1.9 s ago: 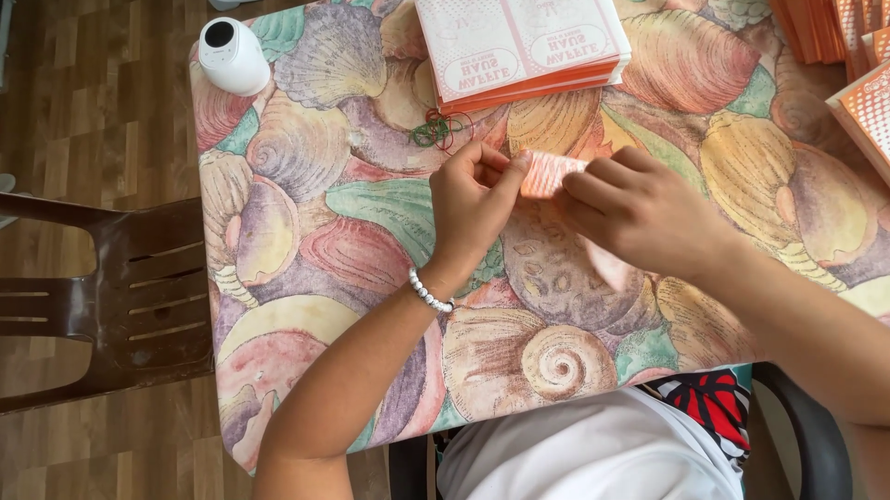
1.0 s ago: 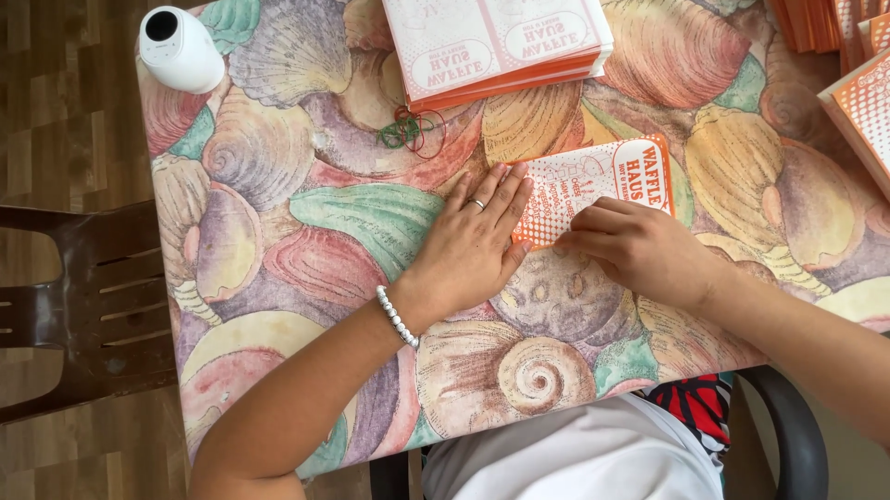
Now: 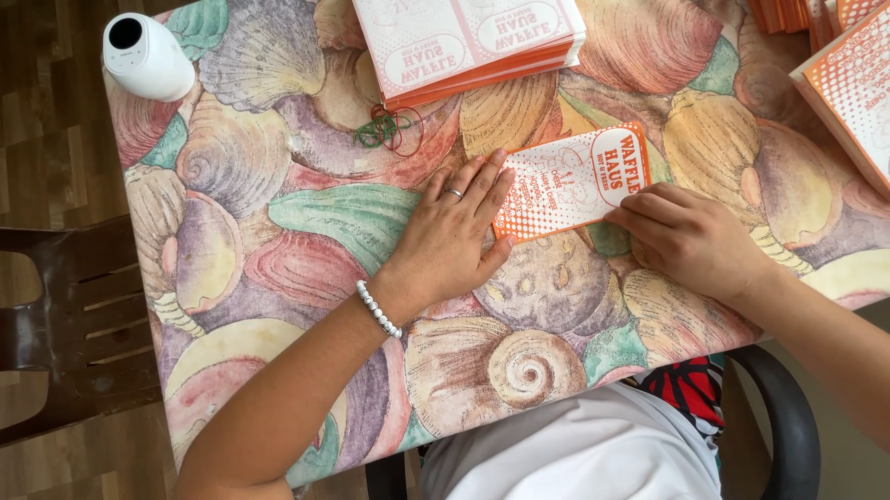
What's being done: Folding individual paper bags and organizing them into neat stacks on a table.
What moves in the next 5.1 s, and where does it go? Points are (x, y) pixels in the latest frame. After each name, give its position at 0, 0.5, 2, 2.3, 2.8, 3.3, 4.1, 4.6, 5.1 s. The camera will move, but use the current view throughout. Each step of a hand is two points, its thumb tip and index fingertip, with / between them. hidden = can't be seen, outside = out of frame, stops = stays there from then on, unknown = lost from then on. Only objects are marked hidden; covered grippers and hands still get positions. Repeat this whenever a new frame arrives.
orange and white paper bag: (570, 182) (562, 188) (590, 201) (676, 184) (766, 160) (864, 129) hidden hidden hidden
small stack of folded paper bags: (852, 97) (852, 97) (852, 97) (852, 97) (852, 97) outside (783, 17) (759, 48) (785, 20)
left hand: (516, 240)/(512, 169) (515, 241)/(510, 171) (510, 228)/(541, 158) (620, 140)/(608, 95) (734, 85)/(730, 70) (791, 69)/(786, 53) (760, 3)/outside (747, 31)/(741, 12) (763, 9)/outside
right hand: (631, 229)/(607, 213) (527, 172)/(522, 157) unknown

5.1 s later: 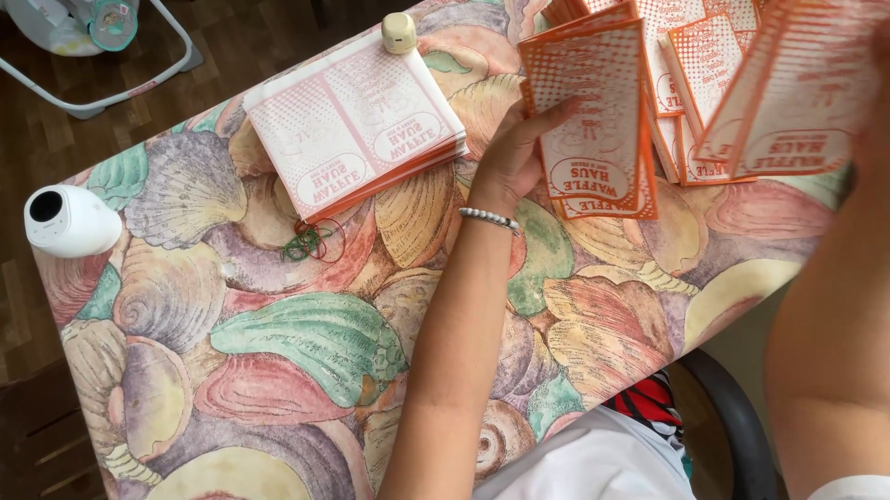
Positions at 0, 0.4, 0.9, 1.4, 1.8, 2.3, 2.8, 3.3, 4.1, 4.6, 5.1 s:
small stack of folded paper bags: (591, 118) (611, 100) (595, 119) (583, 106) (557, 120) (557, 119) (615, 83) (659, 72) (670, 98) (648, 98) (661, 92)
left hand: (575, 111)/(570, 93) (609, 108)/(587, 53) (592, 105)/(589, 90) (582, 104)/(557, 74) (536, 110)/(524, 88) (547, 120)/(535, 91) (595, 83)/(572, 30) (632, 116)/(614, 34) (630, 144)/(612, 87) (621, 147)/(599, 94) (632, 86)/(627, 92)
right hand: (889, 25)/(844, 31) (798, 40)/(695, 19) (657, 103)/(697, 76) (757, 19)/(742, 31) (650, 115)/(714, 52) (631, 107)/(683, 40) (700, 31)/(680, 6) (625, 120)/(641, 67) (820, 48)/(695, 4) (677, 98)/outside (714, 77)/(671, 8)

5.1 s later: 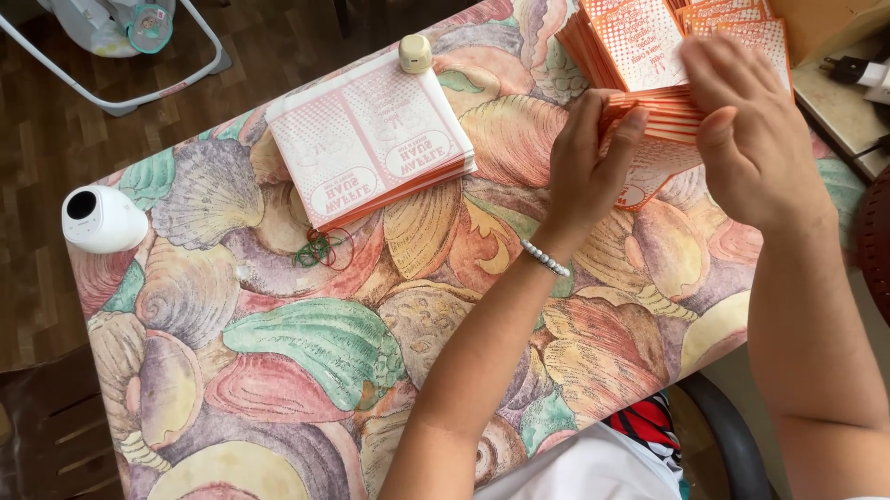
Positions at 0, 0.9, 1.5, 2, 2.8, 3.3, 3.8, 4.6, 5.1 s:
small stack of folded paper bags: (656, 136) (665, 148) (620, 197) (600, 214) (632, 218) stops
thick stack of folded paper bags: (626, 42) (626, 42) (626, 42) (626, 42) (626, 42) (626, 42) (647, 42) (657, 44) (662, 32)
loose pile of folded paper bags: (744, 35) (744, 35) (744, 35) (747, 38) (741, 13) (729, 3) stops
left hand: (640, 116)/(636, 120) (638, 97)/(641, 87) (591, 104)/(573, 123) (570, 149)/(544, 154) (590, 174)/(546, 168) (603, 167)/(567, 159) (658, 17)/(606, 61) (661, 30)/(594, 50) (648, 31)/(630, 26)
right hand: (716, 117)/(681, 43) (706, 112)/(688, 102) (716, 85)/(762, 43) (712, 137)/(738, 84) (798, 63)/(794, 54) (723, 43)/(721, 41) (719, 46)/(714, 66) (726, 49)/(708, 50) (748, 40)/(715, 50)

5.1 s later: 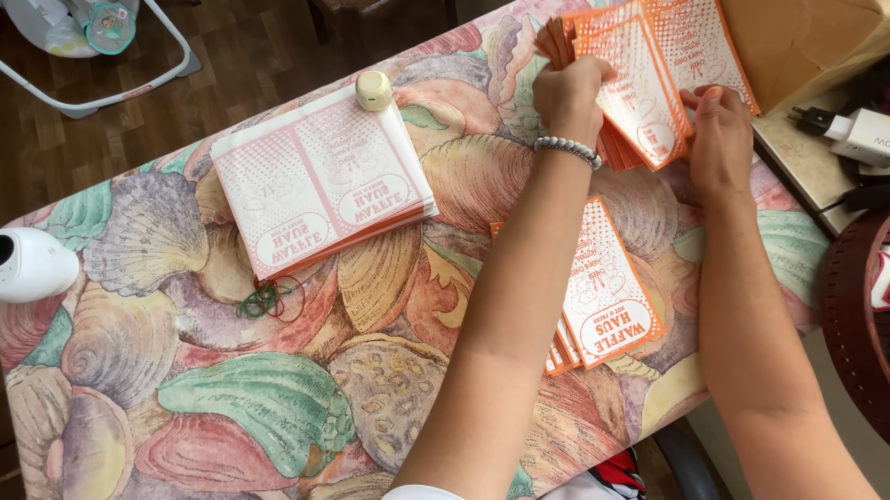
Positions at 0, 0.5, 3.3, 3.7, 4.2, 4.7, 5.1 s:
thick stack of folded paper bags: (626, 86) (720, 43) (690, 80) (678, 86) (532, 201) (407, 337) (405, 337)
left hand: (616, 74)/(598, 66) (712, 16)/(654, 6) (691, 31)/outside (633, 69)/(629, 49) (391, 226)/(381, 203) (346, 446)/(261, 342) (336, 485)/(239, 350)
right hand: (716, 90)/(685, 92) (831, 78)/(764, 42) (714, 99)/(731, 79) (722, 101)/(749, 75) (618, 253)/(587, 99) (444, 366)/(429, 244) (450, 271)/(434, 271)

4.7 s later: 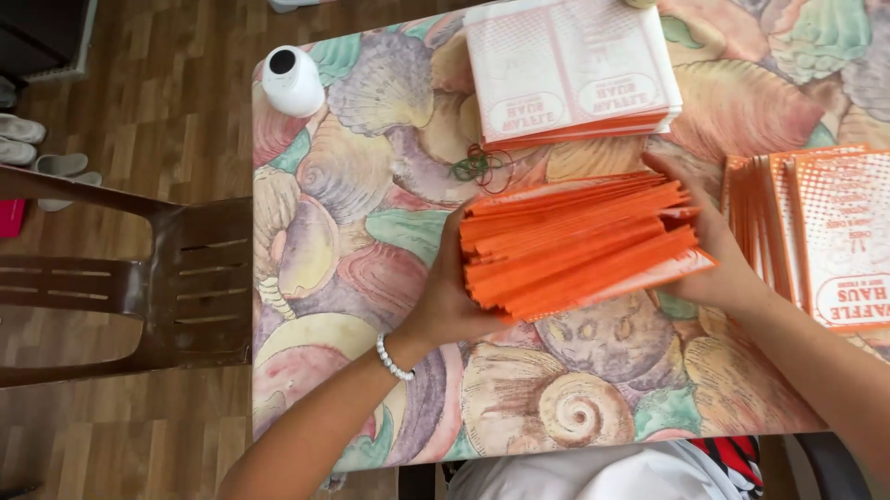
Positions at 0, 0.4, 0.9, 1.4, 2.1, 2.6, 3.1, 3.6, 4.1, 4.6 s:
thick stack of folded paper bags: (581, 246) (561, 254) (541, 248) (524, 248) (535, 254) (521, 252) (511, 253) (510, 244) (498, 242) (513, 243)
left hand: (527, 312)/(477, 195) (503, 346)/(444, 202) (493, 334)/(428, 204) (491, 338)/(425, 207) (496, 345)/(423, 205) (488, 347)/(415, 205) (488, 346)/(413, 207) (486, 345)/(417, 212) (485, 310)/(430, 215) (509, 280)/(468, 202)
right hand: (633, 274)/(654, 151) (641, 195)/(620, 193) (691, 323)/(666, 133) (463, 332)/(432, 228) (642, 136)/(575, 115) (545, 240)/(532, 91) (443, 255)/(423, 184) (442, 362)/(435, 244) (440, 306)/(430, 188) (510, 295)/(492, 186)

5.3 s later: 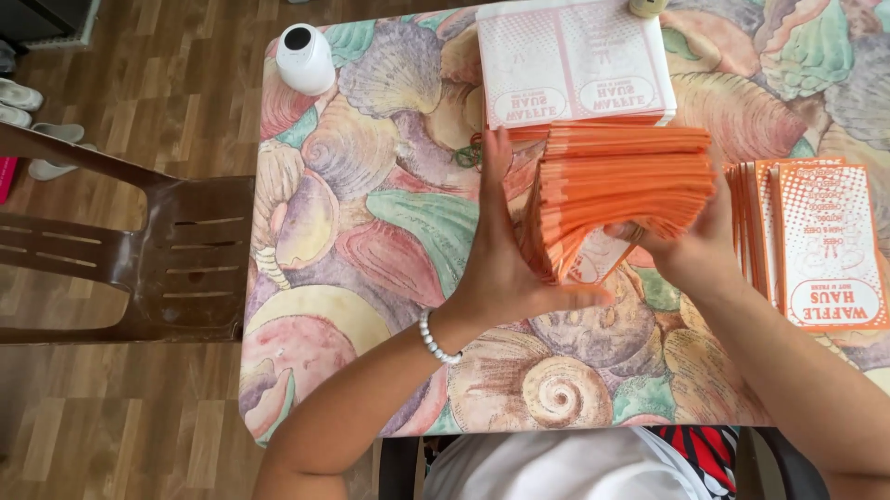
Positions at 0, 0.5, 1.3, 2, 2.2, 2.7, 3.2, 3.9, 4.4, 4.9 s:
thick stack of folded paper bags: (616, 194) (611, 205) (613, 206) (607, 213) (601, 213) stops
left hand: (598, 298)/(490, 142) (582, 287)/(537, 149) (585, 297)/(534, 150) (592, 296)/(527, 153) (590, 289)/(532, 165) (590, 300)/(524, 148) (585, 290)/(581, 147) (584, 263)/(581, 186) (577, 322)/(513, 145) (552, 271)/(542, 210)
right hand: (608, 224)/(649, 151) (639, 298)/(626, 214) (830, 116)/(747, 53) (589, 209)/(586, 85) (553, 249)/(547, 129) (586, 323)/(553, 130) (583, 310)/(559, 144) (659, 261)/(617, 153) (658, 256)/(619, 161) (662, 247)/(615, 165)

